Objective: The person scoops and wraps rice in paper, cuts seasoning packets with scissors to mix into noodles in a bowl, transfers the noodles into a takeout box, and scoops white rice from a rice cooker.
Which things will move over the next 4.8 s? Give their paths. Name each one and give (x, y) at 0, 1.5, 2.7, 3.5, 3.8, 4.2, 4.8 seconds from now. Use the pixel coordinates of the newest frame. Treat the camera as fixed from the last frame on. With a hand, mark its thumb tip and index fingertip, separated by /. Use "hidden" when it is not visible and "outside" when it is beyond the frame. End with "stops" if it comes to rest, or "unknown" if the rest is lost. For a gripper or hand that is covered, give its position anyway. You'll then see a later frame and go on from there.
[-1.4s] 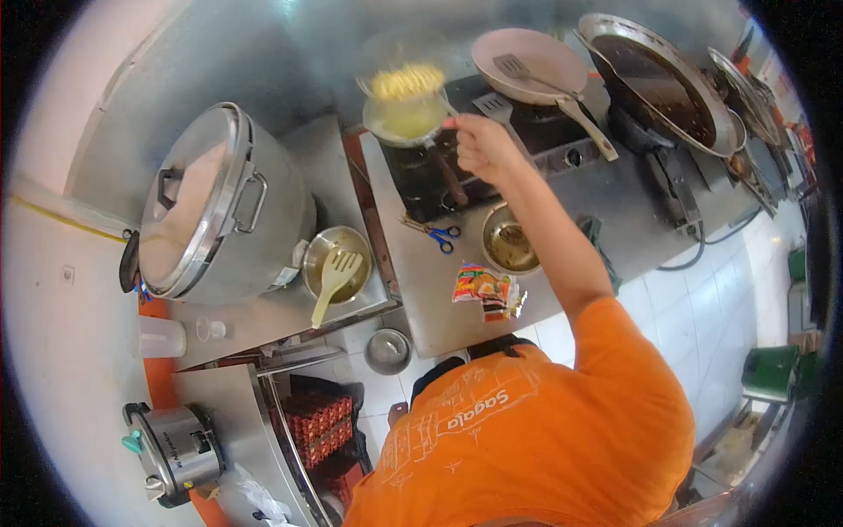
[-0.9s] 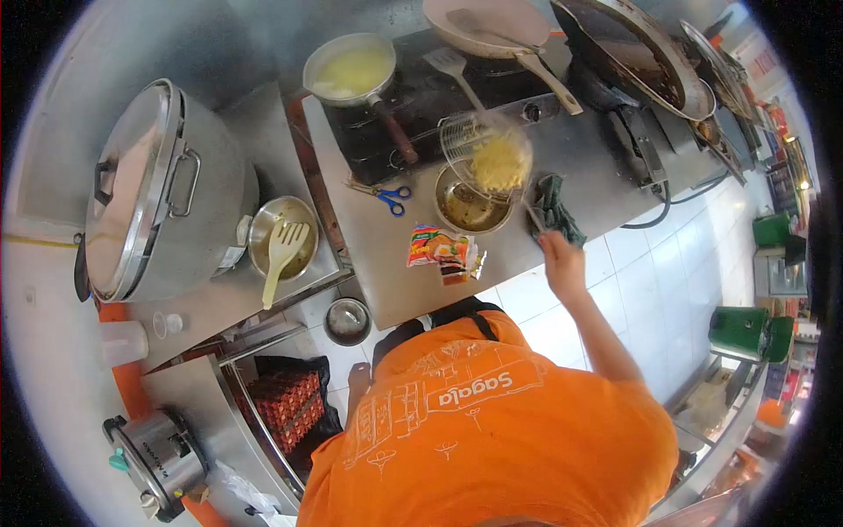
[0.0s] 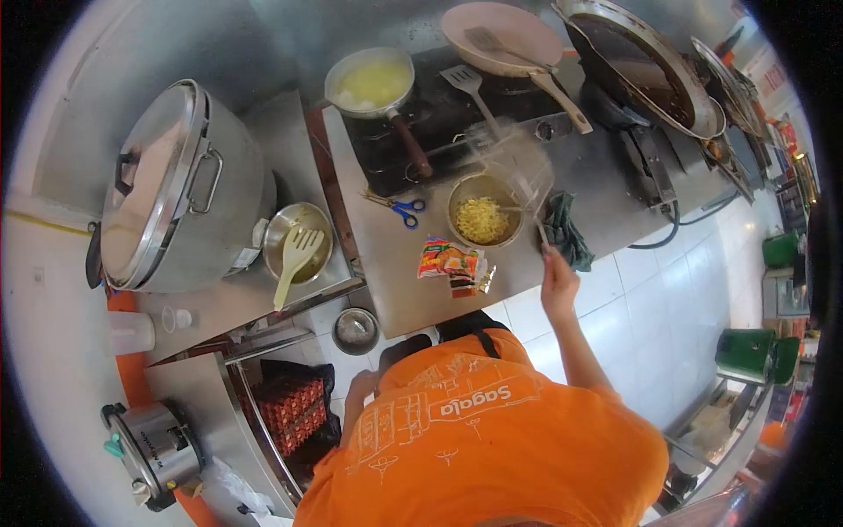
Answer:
wire mesh strainer: (511, 163) (373, 81) stops
colorful instant noodle wrapper: (449, 260) (421, 271) stops
silver foil seasoning sachet: (486, 279) (467, 273) (569, 251) (475, 252) (473, 244) (485, 229) (483, 223)
left hand: (378, 376)/(378, 376) (432, 282)/(428, 266) (439, 259)/(446, 251) (476, 241)/(474, 240) (476, 222)/(474, 219) (487, 208)/(489, 206) (488, 210)/(489, 210)
right hand: (545, 257)/(549, 245) (471, 282)/(478, 262) (546, 259)/(538, 263) (490, 236)/(489, 235) (490, 221)/(487, 222) (492, 202)/(487, 213) (494, 204)/(495, 210)

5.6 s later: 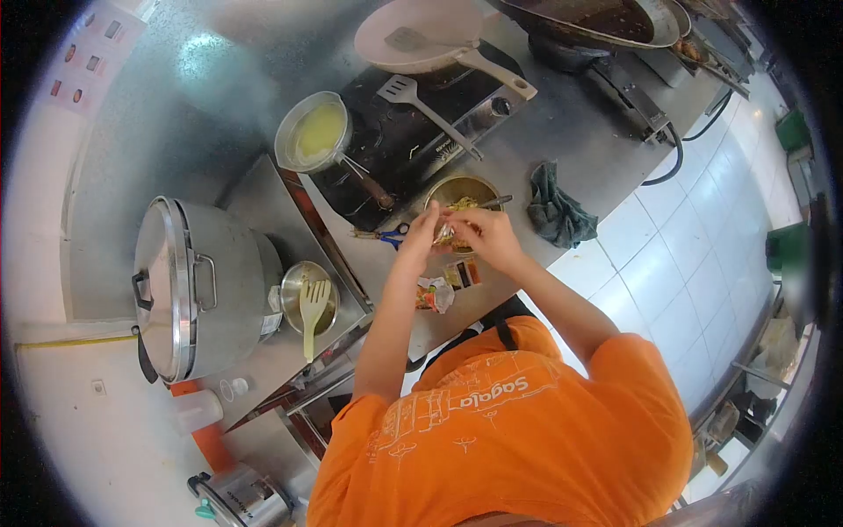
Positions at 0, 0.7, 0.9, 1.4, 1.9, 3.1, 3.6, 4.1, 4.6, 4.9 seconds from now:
silver foil seasoning sachet: (445, 232) (461, 237) (461, 238) (468, 239) (543, 244) (542, 258) (465, 225) hidden hidden hidden
left hand: (448, 214)/(449, 211) (454, 218)/(453, 214) (453, 213)/(450, 209) (447, 195)/(444, 194) (463, 203)/(462, 194) (460, 207)/(463, 201) (453, 214)/(457, 204) (452, 224)/(451, 221) (448, 224)/(446, 220) (448, 231)/(442, 223)
right hand: (457, 228)/(455, 220) (460, 214)/(458, 220) (464, 217)/(465, 225) (486, 237)/(493, 241) (563, 242)/(562, 252) (567, 247)/(563, 254) (473, 191)/(480, 192) (389, 213)/(396, 193) (388, 204)/(404, 198) (416, 168)/(427, 161)

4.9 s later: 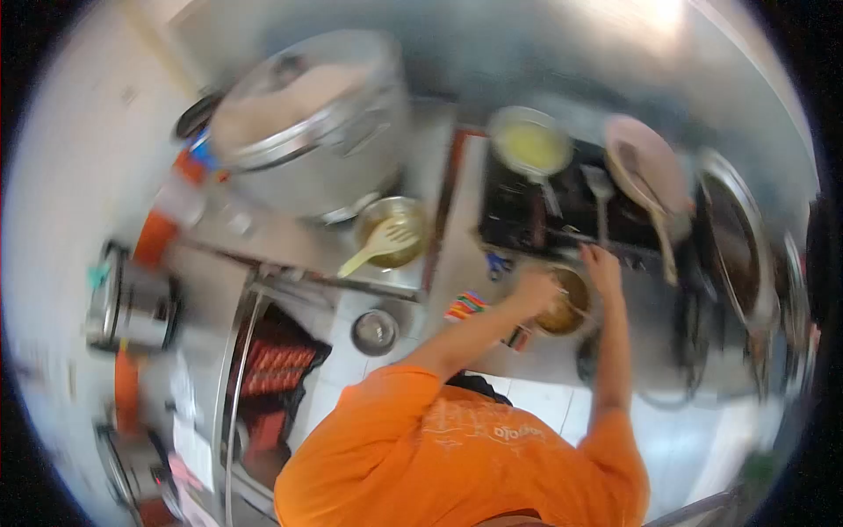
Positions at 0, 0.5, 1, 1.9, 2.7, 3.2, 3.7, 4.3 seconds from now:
silver foil seasoning sachet: hidden hidden hidden hidden (554, 300) (602, 348) stops
clear sauce and oil sachet strip: (516, 339) (516, 339) (516, 339) (516, 339) (516, 339) (516, 339) (516, 339) (519, 366)
right hand: (584, 249)/(588, 250) (568, 303)/(570, 302) (570, 320)/(573, 322) (567, 321)/(570, 321) (569, 302)/(576, 301) (630, 349)/(632, 352) (571, 354)/(573, 353) (504, 380)/(507, 363)

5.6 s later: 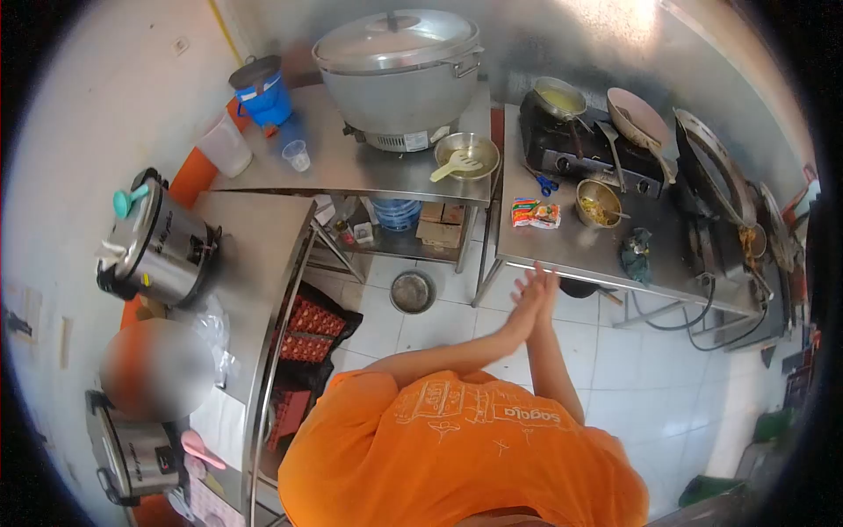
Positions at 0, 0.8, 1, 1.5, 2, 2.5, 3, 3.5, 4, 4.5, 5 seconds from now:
clear sauce and oil sachet strip: hidden hidden hidden hidden hidden (641, 255) (587, 206) (549, 176) (550, 167) (552, 173) (557, 187)
blue-handled scissors: (541, 180) (541, 180) (541, 180) (541, 180) (541, 180) (541, 180) (541, 180) (537, 176) (544, 190) (565, 178) (582, 187)
left hand: (527, 280)/(523, 280) (639, 513)/(656, 452) (677, 492)/(682, 424) (623, 526)/(655, 458) (644, 418)/(656, 337) (649, 255)/(648, 235) (584, 205)/(583, 204) (529, 163)/(546, 169) (536, 159)/(545, 165) (542, 173)/(542, 167) (554, 183)/(555, 185)
right hand: (553, 270)/(534, 266) (644, 505)/(647, 436) outside/(658, 451) unknown

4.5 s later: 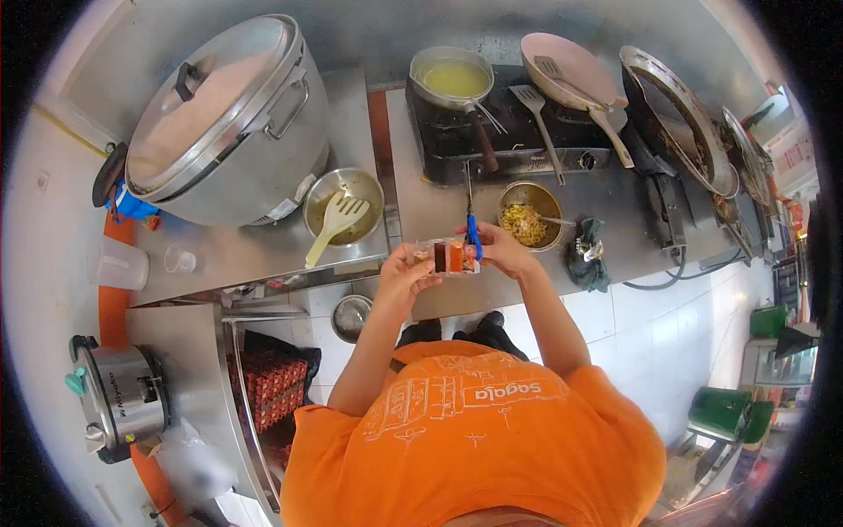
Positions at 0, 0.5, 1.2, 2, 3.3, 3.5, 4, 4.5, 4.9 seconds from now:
clear sauce and oil sachet strip: (444, 257) (459, 258) (471, 252) (477, 251) (488, 256) (488, 255) (488, 258) (473, 264) (467, 268)
blue-handled scissors: (472, 224) (497, 241) (505, 295) (501, 290) (504, 281) (503, 280) (504, 273) (487, 267) (482, 269)
left hand: (428, 261)/(428, 246) (453, 256)/(457, 247) (475, 260)/(468, 246) (480, 262)/(474, 244) (491, 263)/(491, 248) (491, 264)/(490, 247) (491, 267)/(488, 248) (476, 274)/(473, 248) (469, 277)/(464, 249)
right hand: (469, 251)/(461, 233) (475, 263)/(483, 247) (485, 324)/(511, 314) (482, 319)/(511, 311) (484, 307)/(510, 310) (485, 303)/(511, 306) (485, 294)/(513, 300) (480, 290)/(501, 290) (479, 296)/(500, 287)

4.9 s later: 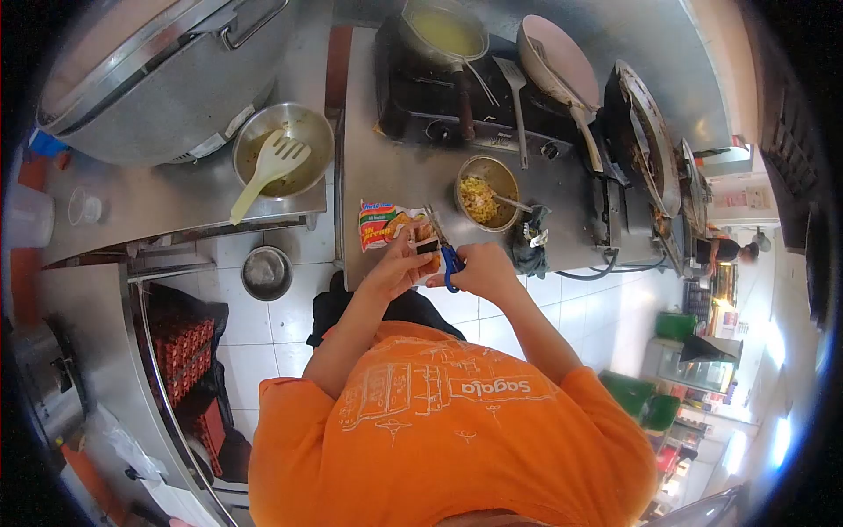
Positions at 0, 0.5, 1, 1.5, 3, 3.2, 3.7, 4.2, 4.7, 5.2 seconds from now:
clear sauce and oil sachet strip: (427, 244) (431, 248) (433, 250) (414, 195) (493, 202) (495, 201) (501, 204) (496, 197) (511, 198) (501, 202)
left hand: (430, 255)/(424, 221) (433, 259)/(425, 221) (436, 264)/(433, 225) (413, 207)/(408, 183) (485, 200)/(482, 191) (486, 200)/(485, 195) (495, 204)/(494, 199) (492, 198)/(488, 206) (515, 203)/(510, 202) (505, 209)/(502, 203)
right hand: (443, 279)/(463, 270) (454, 277)/(468, 264) (454, 270)/(475, 260) (442, 269)/(455, 253) (494, 207)/(489, 214) (494, 205)/(490, 211) (497, 202)/(492, 208) (499, 202)/(495, 207) (502, 199)/(502, 203) (490, 202)/(489, 201)

